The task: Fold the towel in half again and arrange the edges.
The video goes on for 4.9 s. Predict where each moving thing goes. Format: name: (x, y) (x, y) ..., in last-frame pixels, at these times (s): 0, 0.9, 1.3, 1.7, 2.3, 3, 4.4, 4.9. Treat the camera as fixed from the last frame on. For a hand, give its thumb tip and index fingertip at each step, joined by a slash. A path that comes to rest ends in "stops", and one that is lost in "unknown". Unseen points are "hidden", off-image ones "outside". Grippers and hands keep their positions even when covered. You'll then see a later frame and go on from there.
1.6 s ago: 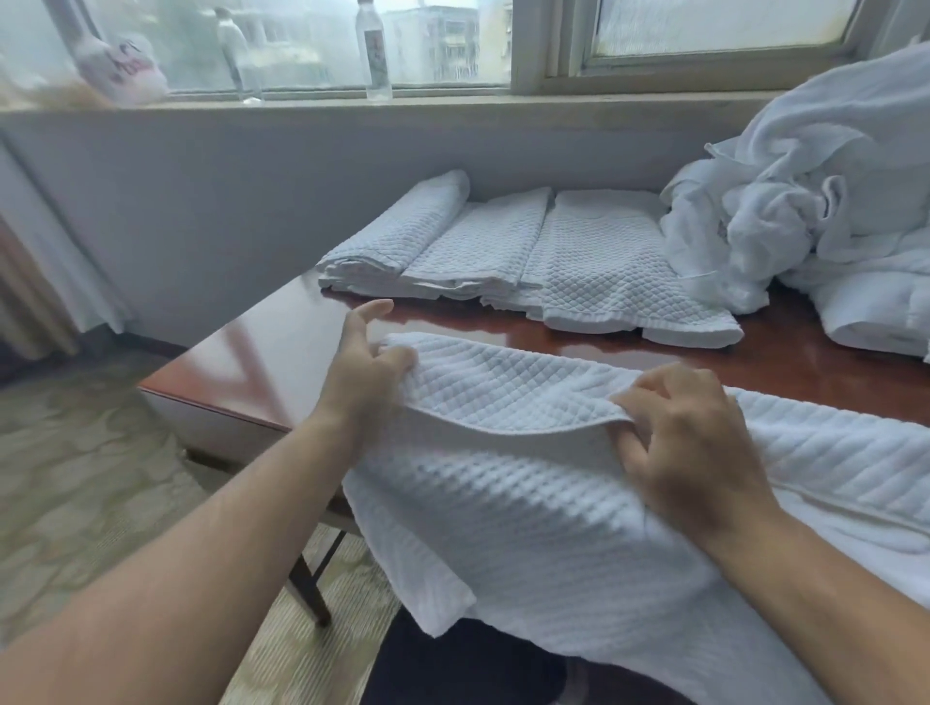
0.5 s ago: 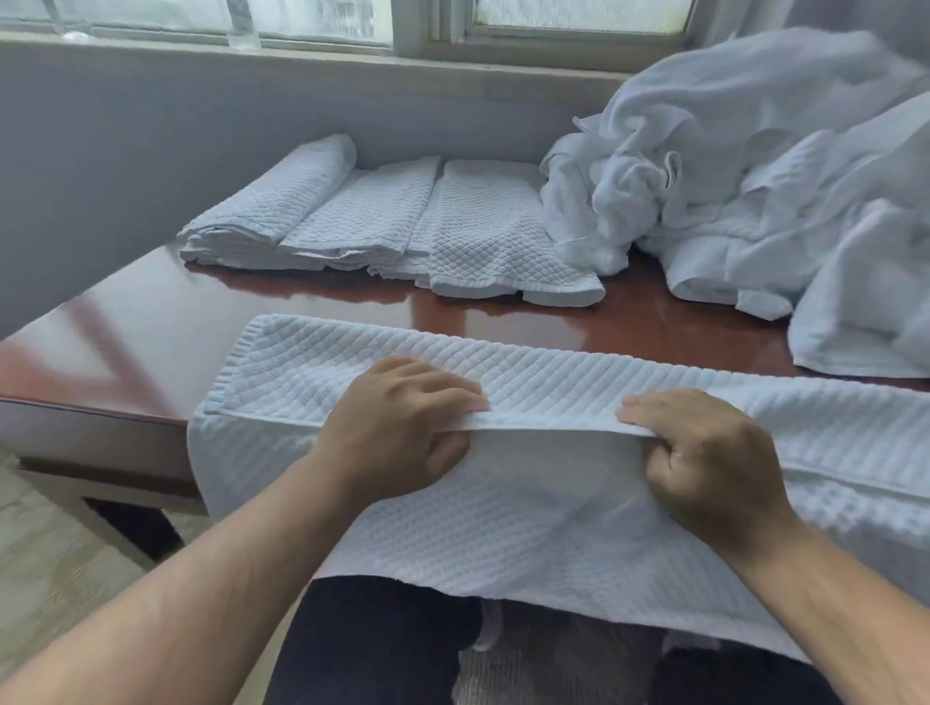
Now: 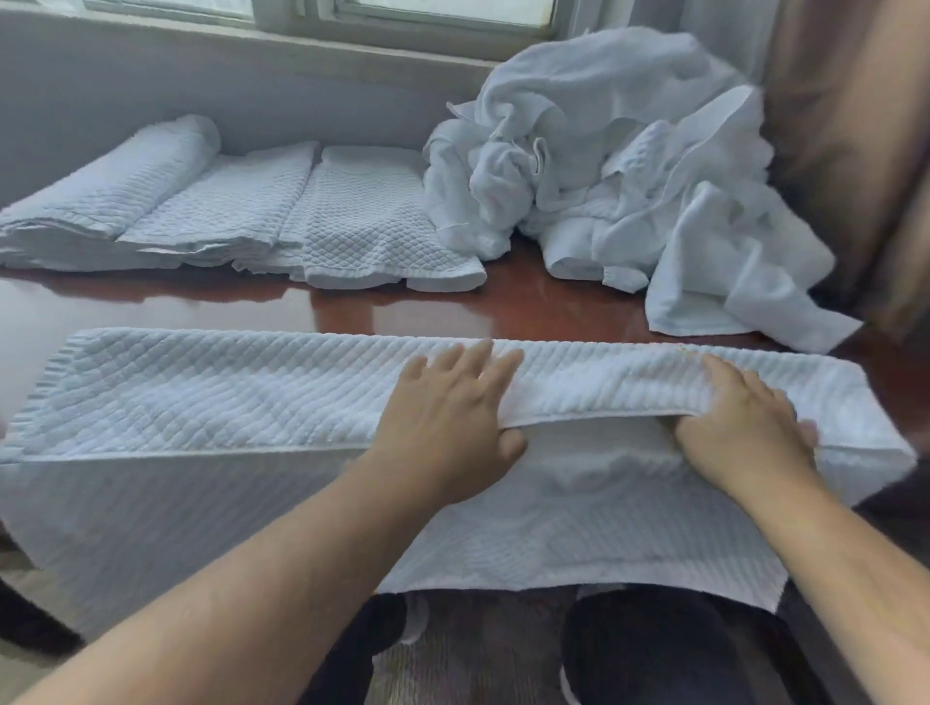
white quilted towel: (436, 451) (461, 440) (468, 445) (464, 439) (436, 451) (430, 415) (497, 410) (553, 373)
left hand: (517, 423)/(515, 347) (501, 383)/(510, 376) (503, 411)/(525, 402) (423, 395)/(493, 374) (128, 416)/(188, 376) (229, 318)/(230, 290) (758, 459)/(699, 433) (645, 300)/(628, 322)
right hand: (681, 416)/(701, 364) (792, 348)/(763, 342) (819, 358)/(798, 333) (562, 361)/(567, 331) (328, 405)/(334, 352) (452, 313)/(480, 302) (909, 414)/(896, 387) (815, 286)/(817, 304)

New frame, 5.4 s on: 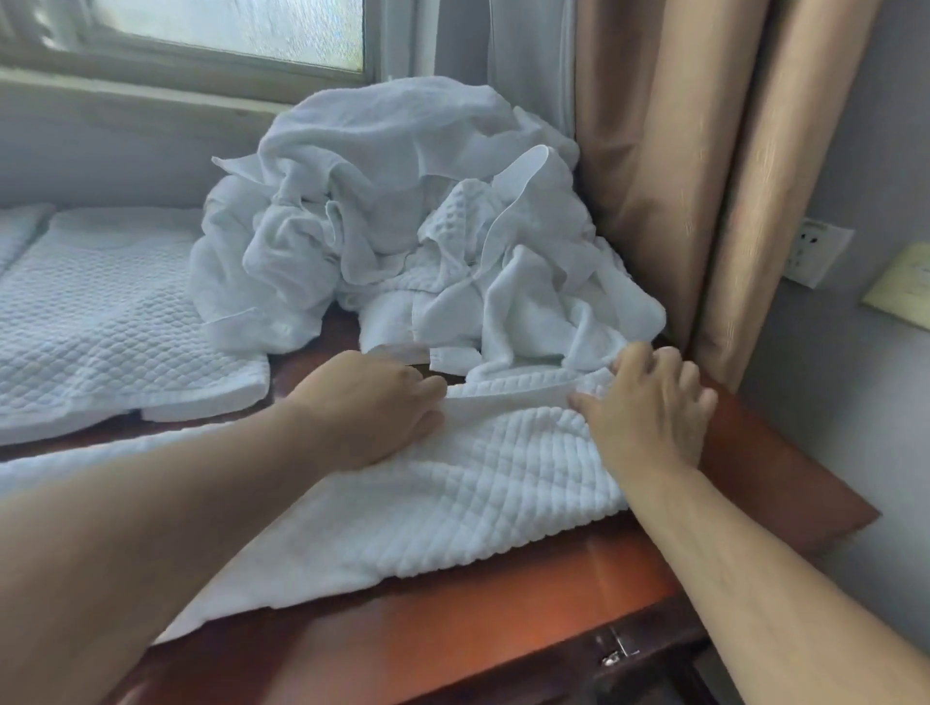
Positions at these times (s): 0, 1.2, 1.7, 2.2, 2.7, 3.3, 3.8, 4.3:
white quilted towel: (363, 509) outside outside (2, 593) outside (40, 600) (171, 555) (115, 553)
left hand: (448, 406)/(421, 400) outside outside outside outside outside (24, 571)/(34, 476) (309, 493)/(314, 440)
right hand: (573, 399)/(623, 380) outside outside outside outside outside/(90, 474) (235, 410)/(274, 421) (414, 442)/(430, 417)

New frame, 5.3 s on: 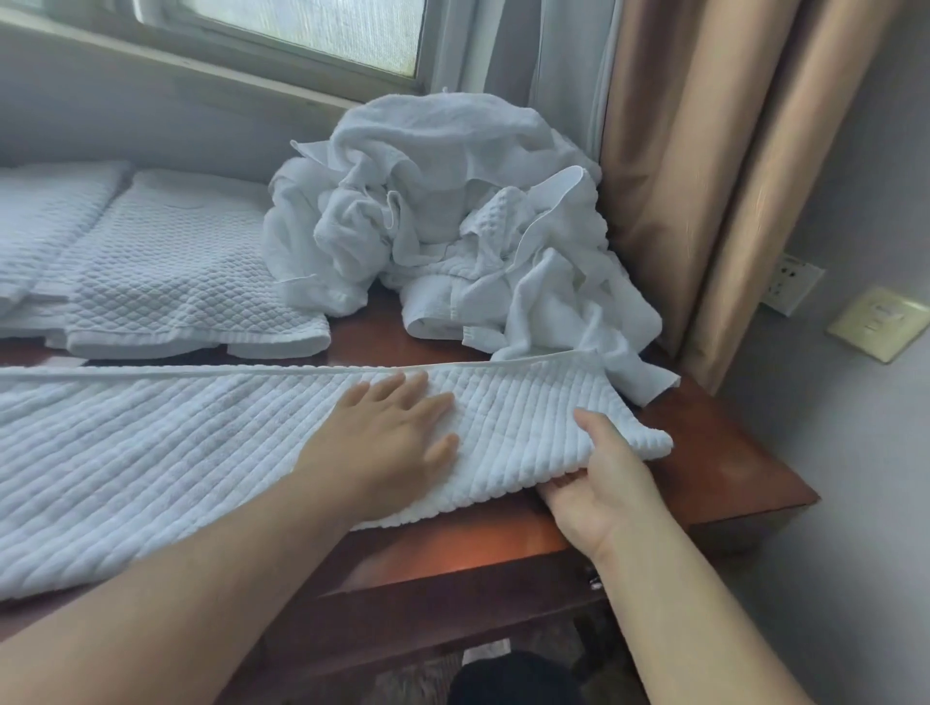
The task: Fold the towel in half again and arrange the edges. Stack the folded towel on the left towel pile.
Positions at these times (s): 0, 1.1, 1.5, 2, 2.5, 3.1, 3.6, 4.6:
white quilted towel: (269, 451) (326, 467) (142, 488) (133, 432) outside outside outside outside
left hand: (453, 428)/(453, 386) (380, 327)/(413, 354) (227, 341)/(246, 367) (99, 346)/(126, 355) outside outside outside outside/(22, 362)
right hand: (560, 414)/(564, 407) (571, 341)/(570, 326) (279, 423)/(269, 426) (356, 457)/(326, 391) outside outside (142, 356)/(145, 380) (252, 397)/(204, 441)

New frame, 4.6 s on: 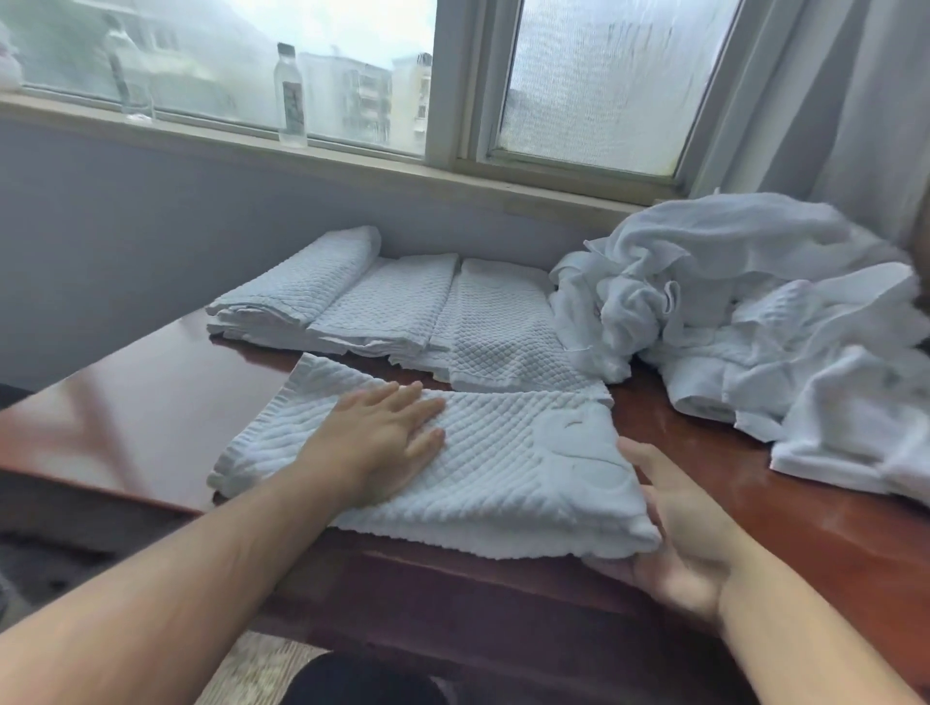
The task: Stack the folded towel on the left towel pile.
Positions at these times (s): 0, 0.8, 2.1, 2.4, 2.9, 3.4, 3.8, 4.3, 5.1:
white quilted towel: (443, 465) (459, 490) (411, 279) (414, 319) (410, 312) (412, 318) (405, 289) stops
left hand: (442, 427)/(443, 389) (390, 454)/(400, 444) (364, 197)/(370, 229) (366, 269)/(352, 292) (369, 247)/(366, 230) (394, 275)/(382, 266) (382, 311)/(369, 286) (523, 325)/(507, 320) (679, 374)/(669, 343)
right hand: (608, 443)/(566, 467) (521, 477)/(526, 430) (460, 180)/(448, 180) (455, 253)/(457, 269) (449, 244)/(460, 235) (431, 261)/(434, 261) (446, 327)/(451, 308) (656, 366)/(650, 358) (756, 400)/(748, 430)

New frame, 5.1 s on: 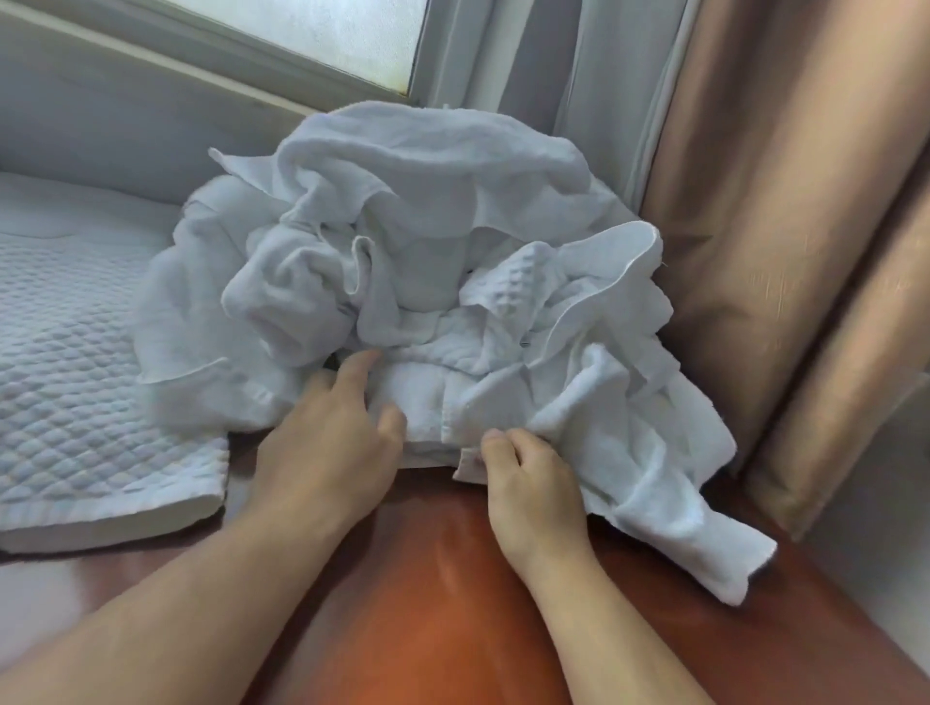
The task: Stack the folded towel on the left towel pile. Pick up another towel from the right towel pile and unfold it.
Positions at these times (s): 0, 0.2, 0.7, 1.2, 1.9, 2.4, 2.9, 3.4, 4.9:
white quilted towel: (506, 298) (506, 298) (501, 310) (502, 343) (449, 392) (475, 397) (447, 353) (510, 347) (365, 532)
left hand: (381, 396)/(370, 341) (371, 389)/(368, 345) (378, 373)/(376, 332) (369, 341)/(395, 294) (422, 365)/(440, 367) (424, 367)/(427, 382) (370, 285)/(391, 307) (462, 180)/(366, 199) outside/(380, 510)
right hand: (489, 428)/(480, 474) (489, 344)/(479, 375) (516, 320)/(502, 323) (577, 321)/(548, 322) (516, 348)/(446, 400) (577, 330)/(566, 366) (565, 328)/(547, 376) (729, 174)/(662, 198) (617, 204)/(542, 240)

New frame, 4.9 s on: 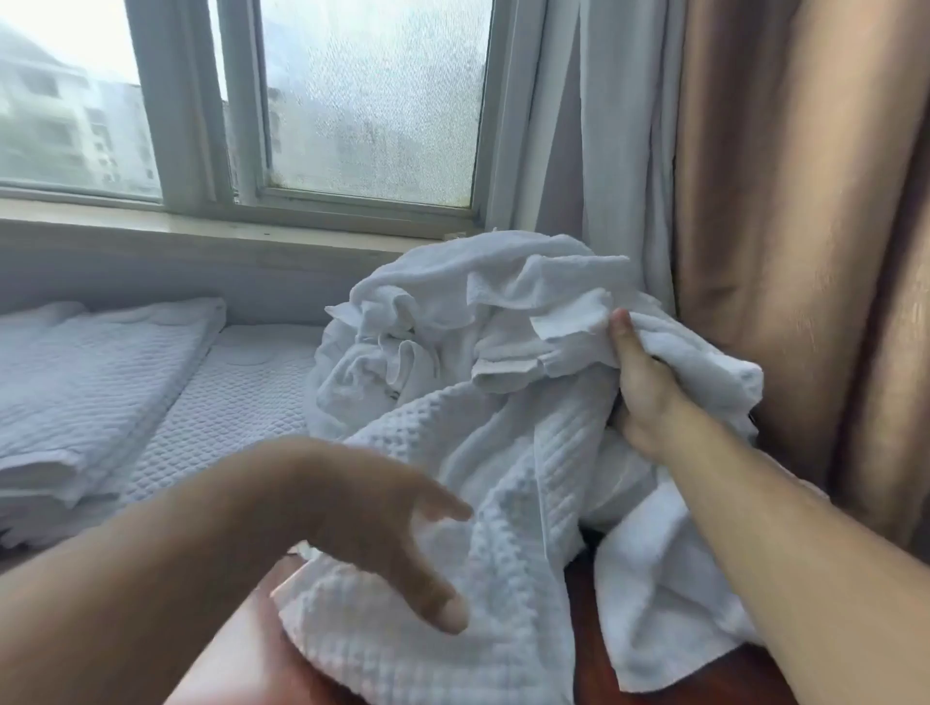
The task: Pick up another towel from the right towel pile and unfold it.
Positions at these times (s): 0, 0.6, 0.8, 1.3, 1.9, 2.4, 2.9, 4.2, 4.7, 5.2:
white quilted towel: (465, 531) (474, 502) (434, 484) (402, 531) (397, 502) (343, 577) (176, 686) outside outside outside
left hand: (492, 614)/(474, 522) (482, 427)/(503, 421) (439, 485)/(480, 479) (581, 422)/(489, 408) (493, 456)/(526, 370) (463, 558)/(441, 437) (317, 591)/(348, 447) (417, 657)/(426, 609) (429, 667)/(429, 591) outside/(424, 584)
right hand: (617, 298)/(575, 322) (594, 294)/(570, 312) (592, 278)/(575, 294) (600, 329)/(552, 378) (624, 293)/(554, 318) (540, 387)/(555, 425) (562, 367)/(537, 351) (523, 586)/(526, 577) (523, 545)/(524, 625) (605, 699)/(622, 695)

